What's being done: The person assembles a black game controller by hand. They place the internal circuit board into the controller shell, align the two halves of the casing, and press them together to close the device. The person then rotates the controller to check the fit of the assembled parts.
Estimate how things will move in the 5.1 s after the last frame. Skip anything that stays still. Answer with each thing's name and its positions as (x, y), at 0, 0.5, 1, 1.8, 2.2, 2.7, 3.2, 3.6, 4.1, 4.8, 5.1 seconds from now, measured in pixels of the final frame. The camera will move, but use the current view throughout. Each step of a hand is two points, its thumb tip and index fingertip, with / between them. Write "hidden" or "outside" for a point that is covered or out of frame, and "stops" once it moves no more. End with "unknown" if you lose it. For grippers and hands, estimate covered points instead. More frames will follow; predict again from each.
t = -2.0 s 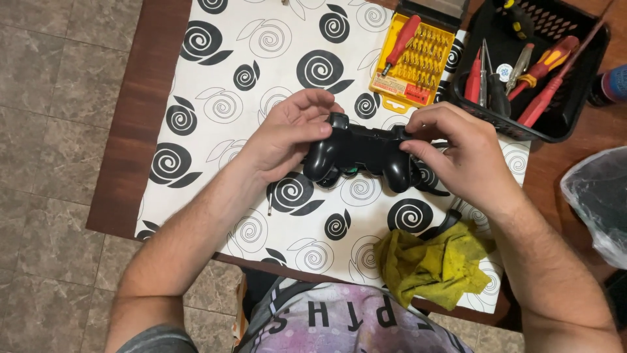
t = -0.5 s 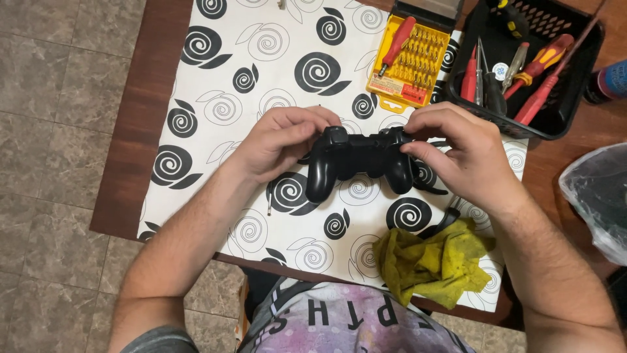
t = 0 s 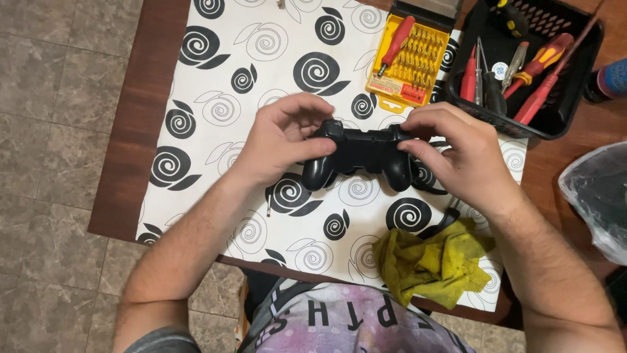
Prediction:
left hand: (334, 147)/(329, 111) (332, 140)/(327, 110) (335, 132)/(329, 106) (330, 133)/(327, 105) (329, 130)/(325, 105) (327, 123)/(321, 104) (330, 125)/(333, 118) (334, 128)/(337, 119) (335, 130)/(338, 129) (330, 125)/(331, 126) (329, 131)/(330, 131)
right hand: (399, 146)/(406, 127) (398, 142)/(405, 124) (398, 141)/(407, 124) (399, 139)/(410, 121) (399, 137)/(410, 120) (398, 138)/(411, 122) (402, 137)/(413, 121) (400, 135)/(404, 121) (399, 137)/(397, 123) (395, 125)/(394, 114) (392, 128)/(390, 116)

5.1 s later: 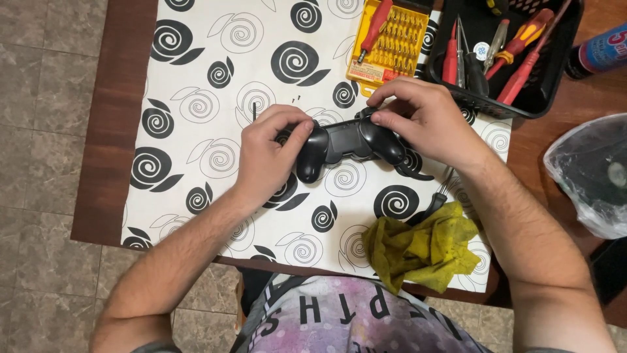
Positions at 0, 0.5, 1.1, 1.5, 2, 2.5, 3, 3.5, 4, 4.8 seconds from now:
black game controller: (348, 140) (347, 139) (348, 141) (348, 142) (350, 148) (348, 132) (354, 101) (354, 101) (350, 101) (353, 106)
left hand: (308, 121)/(310, 122) (309, 122)/(311, 121) (310, 132)/(307, 124) (311, 143)/(292, 130) (318, 150)/(304, 134) (322, 140)/(313, 112) (323, 121)/(319, 80) (331, 121)/(323, 86) stops
right hand: (373, 115)/(370, 103) (373, 113)/(367, 101) (375, 119)/(369, 109) (374, 121)/(370, 110) (378, 130)/(375, 110) (377, 128)/(385, 90) (382, 123)/(380, 104) (387, 120)/(393, 81) (397, 104)/(396, 82) (388, 113)/(401, 94)

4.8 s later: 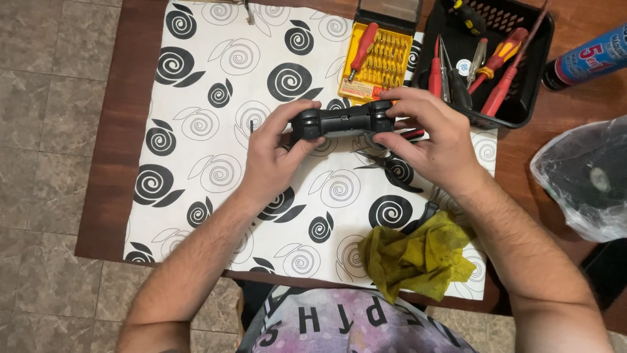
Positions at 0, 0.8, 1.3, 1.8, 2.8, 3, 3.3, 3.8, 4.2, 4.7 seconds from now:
black game controller: (344, 121) (346, 121) (348, 122) (347, 120) (350, 119) (350, 118) (352, 124) (353, 129) (363, 139) (364, 137)
left hand: (322, 136)/(313, 102) (323, 134)/(315, 100) (325, 138)/(316, 104) (323, 136)/(311, 102) (322, 138)/(310, 102) (325, 139)/(312, 102) (325, 144)/(308, 106) (329, 148)/(310, 108) (332, 159)/(315, 122) (322, 154)/(319, 130)
right hand: (376, 127)/(387, 108) (382, 126)/(398, 108) (383, 128)/(406, 88) (381, 130)/(396, 110) (398, 121)/(396, 113) (398, 121)/(395, 113) (397, 131)/(399, 118) (401, 139)/(404, 117) (422, 155)/(425, 139) (416, 157)/(426, 141)

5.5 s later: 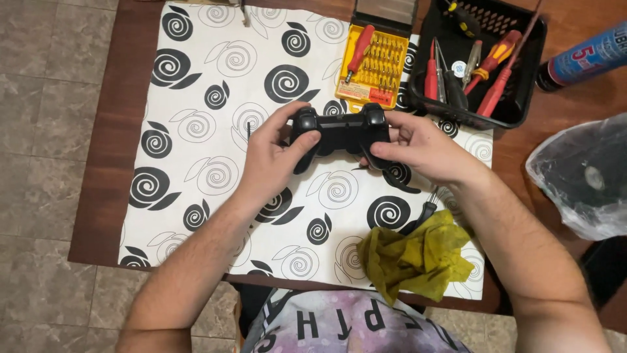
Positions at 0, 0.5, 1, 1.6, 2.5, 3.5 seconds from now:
black game controller: (340, 133) (339, 121) (337, 125) (341, 127) (340, 149) (338, 148)
left hand: (316, 134)/(306, 106) (315, 135)/(298, 93) (313, 129)/(300, 91) (318, 138)/(315, 112) (339, 160)/(332, 138) (338, 161)/(326, 138)
right hand: (371, 152)/(361, 121) (366, 149)/(367, 110) (364, 150)/(373, 110) (367, 139)/(378, 101) (355, 158)/(365, 135) (354, 164)/(367, 127)

